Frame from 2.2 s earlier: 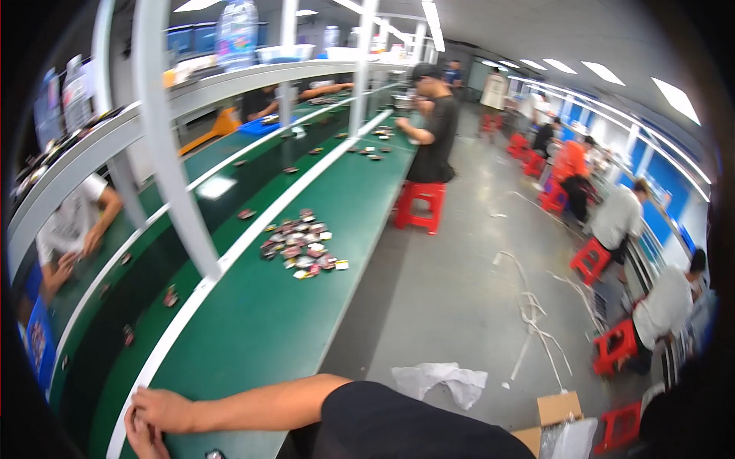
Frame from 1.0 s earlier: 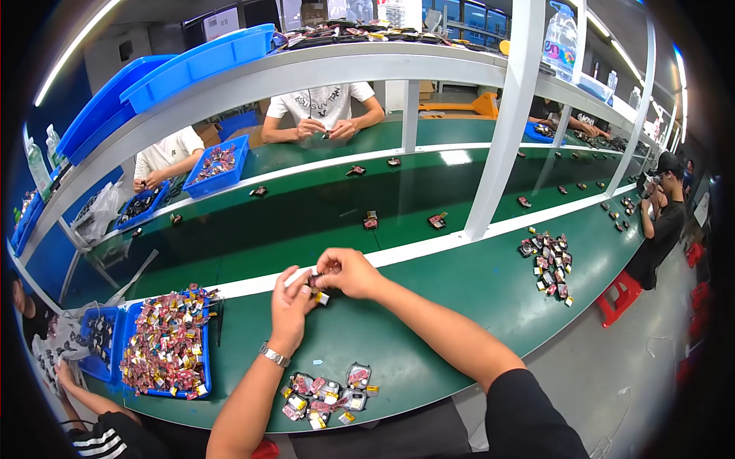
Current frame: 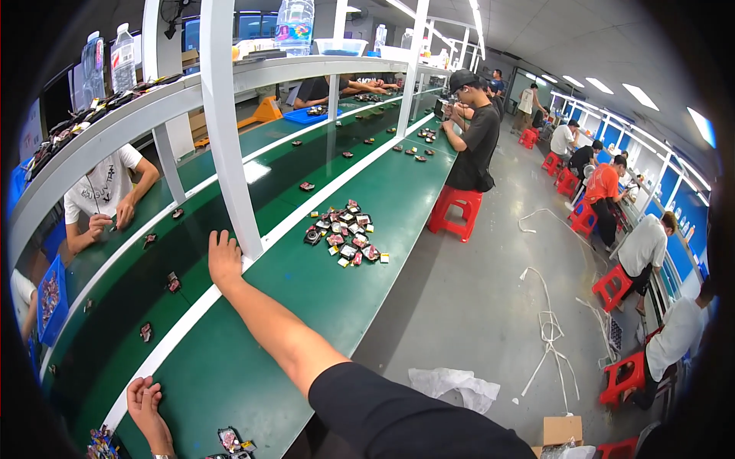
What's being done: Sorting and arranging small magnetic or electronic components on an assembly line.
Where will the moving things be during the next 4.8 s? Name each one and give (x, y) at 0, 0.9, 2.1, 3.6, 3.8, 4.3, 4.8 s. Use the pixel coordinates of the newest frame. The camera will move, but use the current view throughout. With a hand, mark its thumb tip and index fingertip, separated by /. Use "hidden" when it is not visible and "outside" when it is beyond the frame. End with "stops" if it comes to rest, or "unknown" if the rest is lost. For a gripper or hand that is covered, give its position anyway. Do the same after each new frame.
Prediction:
left hand: (145, 388)/(140, 378) (155, 389)/(146, 369) (161, 391)/(155, 376) (157, 393)/(165, 383) (157, 390)/(159, 376) (161, 391)/(152, 369) (162, 392)/(156, 375)
right hand: (216, 252)/(217, 233) (174, 382)/(156, 362) (168, 402)/(149, 375) (183, 392)/(147, 367) (171, 351)/(148, 329) (170, 377)/(151, 372) (183, 395)/(170, 391)

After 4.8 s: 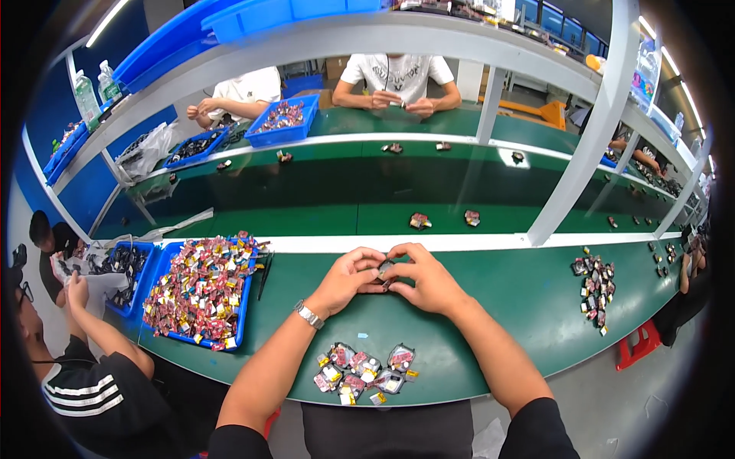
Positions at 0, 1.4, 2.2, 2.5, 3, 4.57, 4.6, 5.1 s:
black casing with red circuit board: (386, 272) (384, 275) (383, 274) (382, 275) (379, 269) (380, 278) (380, 278) (426, 201)
left hand: (376, 272)/(383, 256) (373, 277)/(381, 261) (369, 272)/(376, 260) (369, 274)/(376, 262) (371, 271)/(372, 258) (374, 266)/(377, 258) (374, 266)/(376, 259) (366, 256)/(370, 248)
right hand: (394, 290)/(388, 278) (388, 285)/(389, 279) (381, 280)/(379, 272) (380, 281)/(377, 273) (379, 279)/(375, 268) (386, 271)/(387, 262) (386, 271)/(387, 262) (431, 197)/(434, 193)

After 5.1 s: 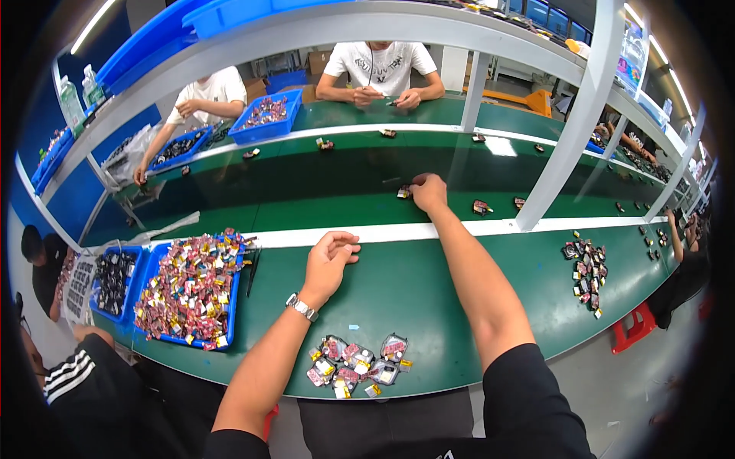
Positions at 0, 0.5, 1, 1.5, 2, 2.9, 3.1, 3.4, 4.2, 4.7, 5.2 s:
black casing with red circuit board: (408, 189) (429, 191) stops
black casing with red circuit board: (394, 348) (392, 347) (375, 281) (357, 263) (358, 262) (369, 263) (371, 263) stops
left hand: (349, 246)/(353, 239) (356, 251)/(362, 246) (372, 267)/(379, 258) (343, 254)/(347, 244) (341, 258)/(344, 243) (361, 272)/(367, 251) (361, 269)/(368, 249) (361, 268)/(367, 250) (362, 265)/(366, 250) (360, 261)/(366, 248) (357, 262)/(363, 248)
right hand: (412, 185)/(415, 181) (392, 338)/(383, 332) (380, 269)/(372, 259) (359, 276)/(361, 266) (361, 278)/(358, 269) (371, 275)/(370, 271) (374, 274)/(372, 272) (376, 268)/(373, 264) (375, 265)/(371, 260) (368, 269)/(366, 262) (365, 269)/(364, 261)

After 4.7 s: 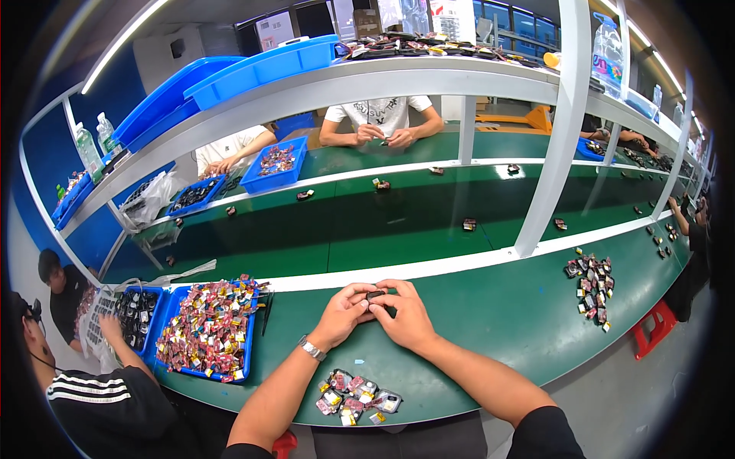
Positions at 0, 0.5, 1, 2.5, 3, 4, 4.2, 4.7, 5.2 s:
left hand: (368, 301)/(374, 289) (366, 302)/(371, 289) (362, 300)/(370, 288) (356, 292)/(360, 279) (363, 297)/(367, 285) (361, 297)/(366, 285) stops
right hand: (376, 308)/(374, 301) (373, 308)/(372, 300) (373, 310)/(371, 300) (381, 299)/(379, 286) (383, 299)/(381, 291) (379, 301)/(382, 291) (379, 299)/(383, 291) (378, 299)/(383, 293) (375, 300)/(376, 292)

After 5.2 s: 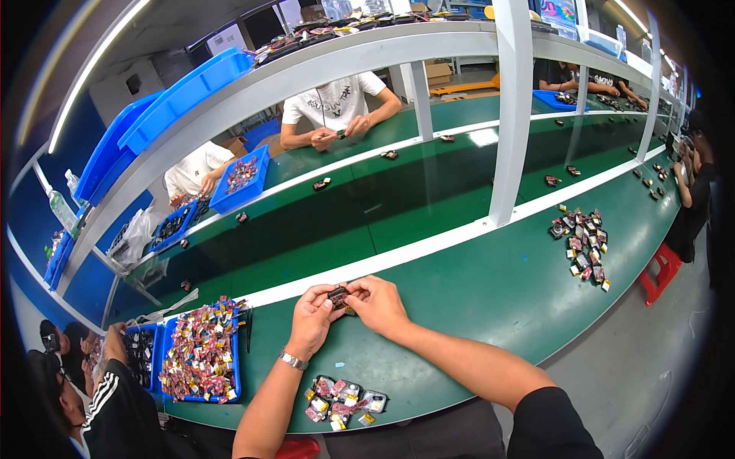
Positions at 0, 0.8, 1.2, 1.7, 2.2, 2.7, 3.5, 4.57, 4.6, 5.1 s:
black casing with red circuit board: (339, 297) (340, 296) (336, 297) (331, 300) (335, 302) (339, 302) (336, 305) (391, 224) (387, 223) (380, 231)
right hand: (348, 298)/(349, 290) (350, 297)/(352, 292) (350, 295)/(350, 285) (347, 301)/(343, 293) (347, 299)/(344, 293) (344, 296)/(348, 286) (341, 301)/(347, 295) (395, 218)/(400, 214) (400, 216)/(406, 209) (373, 402)/(376, 371)

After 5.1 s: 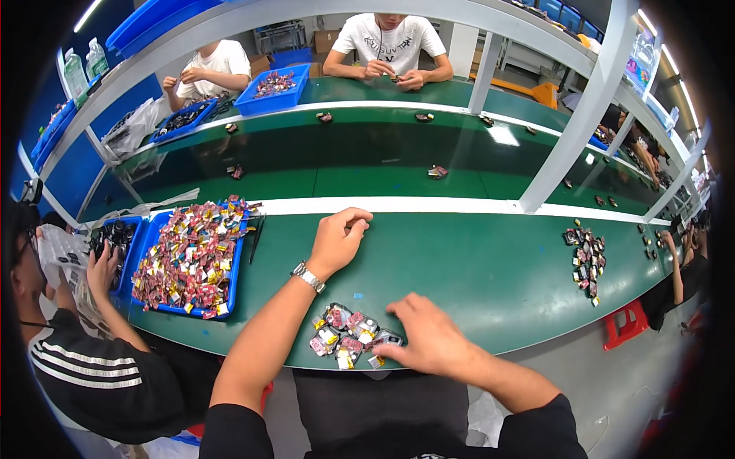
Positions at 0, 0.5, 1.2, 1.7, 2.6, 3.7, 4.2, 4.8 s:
black casing with silver inside: (388, 341) (414, 246) (384, 236) (371, 223) (358, 220) (358, 220) (370, 239) (375, 232)
small circuit board with yellow battery: hidden (400, 255) (387, 250) (380, 268) (399, 235) (401, 235) (376, 235) (385, 236)
left hand: (362, 222)/(369, 217) (384, 227)/(395, 223) (373, 226)/(377, 217) (364, 227)/(369, 208) (358, 215)/(368, 205) (369, 229)/(360, 204) (368, 238)/(368, 221) (370, 231)/(371, 221)
right hand: (383, 345)/(393, 312) (408, 257)/(408, 230) (388, 237)/(391, 215) (386, 249)/(389, 241) (398, 221)/(391, 217) (395, 222)/(392, 217) (387, 235)/(382, 229) (386, 238)/(385, 232)

